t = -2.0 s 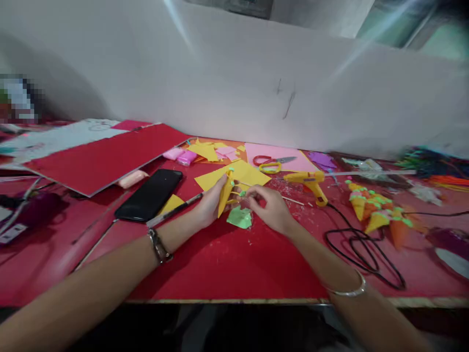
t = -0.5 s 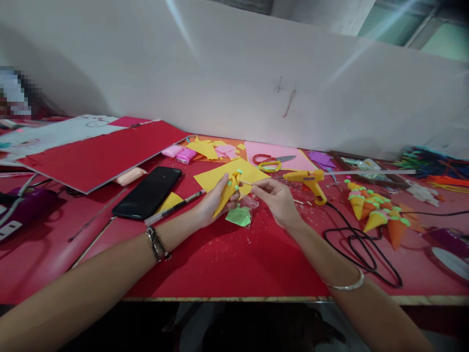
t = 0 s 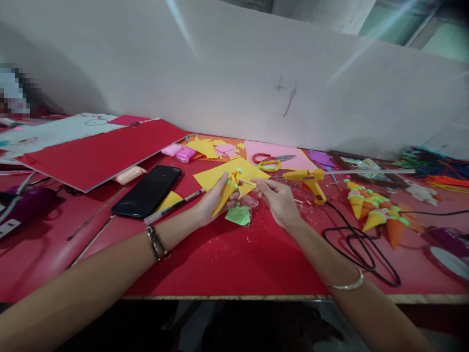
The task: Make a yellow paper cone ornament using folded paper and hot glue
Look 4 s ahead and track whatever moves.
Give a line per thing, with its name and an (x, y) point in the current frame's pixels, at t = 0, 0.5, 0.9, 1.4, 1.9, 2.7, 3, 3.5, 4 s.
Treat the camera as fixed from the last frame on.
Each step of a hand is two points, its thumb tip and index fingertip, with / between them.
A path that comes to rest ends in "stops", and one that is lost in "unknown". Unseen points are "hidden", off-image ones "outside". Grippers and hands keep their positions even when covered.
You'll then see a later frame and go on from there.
yellow paper cone ornament: (226, 193) (226, 193) (227, 193) (227, 194) (230, 196) (241, 202) stops
left hand: (229, 173)/(240, 186) (229, 174)/(240, 187) (229, 174)/(240, 186) (230, 173)/(241, 186) (235, 177)/(245, 188) (240, 183)/(249, 188) stops
right hand: (259, 183)/(253, 180) (257, 184)/(255, 187) (257, 184)/(253, 188) (254, 185)/(253, 189) (254, 186)/(251, 183) (248, 192)/(243, 188) (248, 192)/(246, 183) (247, 191)/(247, 183) (260, 182)/(249, 182)

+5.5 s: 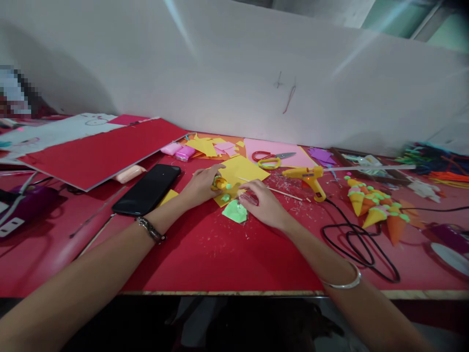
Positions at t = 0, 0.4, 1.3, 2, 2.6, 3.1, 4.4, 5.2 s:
yellow paper cone ornament: (224, 190) (227, 186) (234, 172) stops
green clay in clear wrapper: (235, 210) (235, 210) (236, 210) (236, 199) (238, 198) (240, 195) (236, 192) (232, 198)
left hand: (223, 189)/(225, 168) (227, 189)/(228, 173) (245, 200)/(244, 181) (233, 203)/(240, 175) (253, 211)/(242, 194) (250, 209)/(242, 188) (241, 202)/(242, 180) (238, 202)/(234, 193)
right hand: (242, 199)/(238, 190) (245, 195)/(240, 192) (245, 194)/(244, 188) (251, 189)/(252, 183) (245, 194)/(243, 189) (243, 196)/(246, 188) (237, 198)/(232, 194) (243, 175)/(237, 168)

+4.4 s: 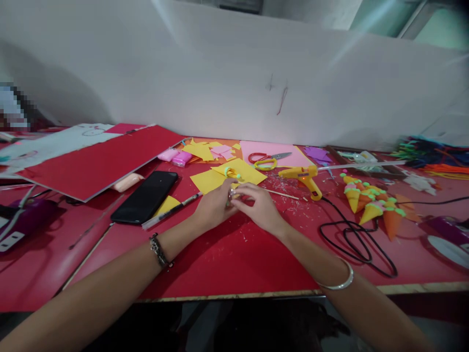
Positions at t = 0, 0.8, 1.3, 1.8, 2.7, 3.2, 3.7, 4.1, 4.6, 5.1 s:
yellow paper cone ornament: (232, 174) (232, 174) (233, 164) (235, 156) hidden hidden hidden hidden hidden hidden
green clay in clear wrapper: (232, 196) (229, 201) (220, 197) (215, 197) (216, 197) (217, 196) (217, 197) (216, 200) (214, 222) (224, 255)
thin wooden stick: (273, 193) (273, 193) (273, 193) (273, 193) (273, 193) (273, 193) (273, 193) (273, 193) (262, 193) (227, 181)
left hand: (238, 205)/(238, 183) (235, 205)/(231, 196) (223, 200)/(220, 193) (222, 198)/(217, 191) (223, 199)/(217, 192) (223, 199)/(217, 192) (222, 199)/(217, 192) (221, 203)/(217, 194) (227, 227)/(224, 212) (237, 267)/(234, 253)
right hand: (234, 202)/(228, 198) (239, 178)/(233, 171) (235, 163)/(229, 156) (236, 165)/(234, 154) unknown

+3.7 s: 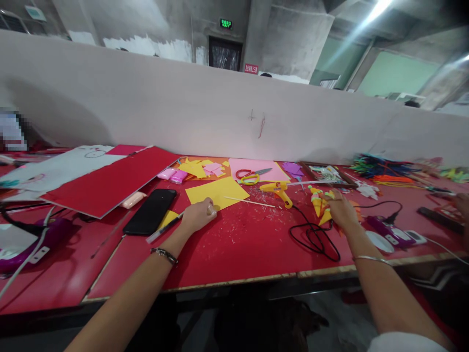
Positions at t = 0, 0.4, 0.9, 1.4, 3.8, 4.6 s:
green clay in clear wrapper: (211, 209) (210, 212) (209, 230) (217, 254) (175, 210) (175, 210)
yellow paper sheet: (217, 194) (217, 194) (217, 194) (217, 194) (256, 207) (257, 219)
thin wooden stick: (250, 202) (250, 202) (244, 206) (217, 198) (214, 185) (214, 185)
black pen with clear cap: (165, 228) (165, 228) (165, 228) (165, 228) (152, 250) (177, 226)
left hand: (215, 211)/(211, 205) (214, 214)/(211, 207) (220, 233)/(217, 222) (228, 262)/(226, 253) (204, 256)/(214, 243) (229, 225)/(227, 217)
right hand: (331, 203)/(322, 196) (331, 203)/(324, 198) (245, 206)/(239, 197) (227, 196)/(223, 195) (281, 207)/(282, 202) (276, 232)/(276, 228)

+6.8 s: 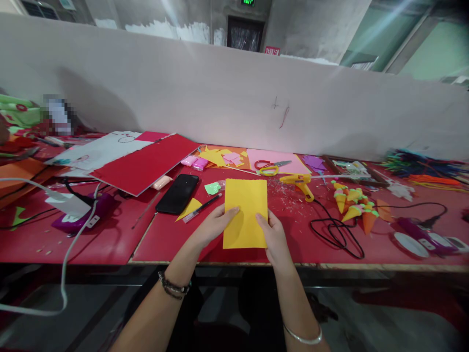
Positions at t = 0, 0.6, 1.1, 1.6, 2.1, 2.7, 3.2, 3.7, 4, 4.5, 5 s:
yellow paper sheet: (245, 213) (251, 210) (252, 208) (250, 209) (252, 224) (246, 231) (245, 231) (244, 231) (241, 228) (240, 257) (238, 239)
left hand: (241, 209)/(244, 205) (247, 220)/(247, 234) (247, 221)/(244, 231) (246, 222)/(243, 232) (246, 235)/(235, 250) (246, 222)/(250, 226) (247, 225)/(246, 228) (244, 223)/(242, 228) (241, 218)/(241, 219) (238, 217)/(234, 218) (222, 206)/(209, 218)
right hand: (258, 214)/(255, 205) (261, 214)/(259, 204) (255, 217)/(257, 206) (251, 221)/(254, 207) (268, 210)/(266, 207) (262, 214)/(260, 208) (265, 210)/(262, 208) (270, 208)/(259, 211) (263, 210)/(252, 217) (234, 220)/(249, 232) (271, 216)/(279, 233)

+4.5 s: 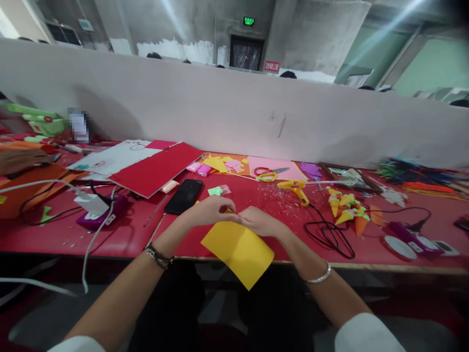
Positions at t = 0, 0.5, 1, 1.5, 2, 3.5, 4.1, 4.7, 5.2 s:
yellow paper sheet: (239, 250) (237, 235) (255, 234) (239, 230) (243, 223) (249, 234) (251, 234) (255, 228) (256, 238)
left hand: (237, 216)/(234, 217) (224, 206)/(213, 216) (240, 209)/(231, 218) (222, 206)/(215, 215) (230, 207)/(230, 208) (241, 213)/(229, 224) (247, 213)/(242, 214) (226, 199)/(226, 198) (249, 217)/(239, 223)
right hand: (234, 218)/(247, 230) (266, 215)/(273, 231) (243, 210)/(240, 213) (272, 210)/(273, 215) (252, 214)/(252, 217) (269, 216)/(269, 220) (252, 214)/(254, 219) (264, 214)/(264, 221) (256, 216)/(255, 219)

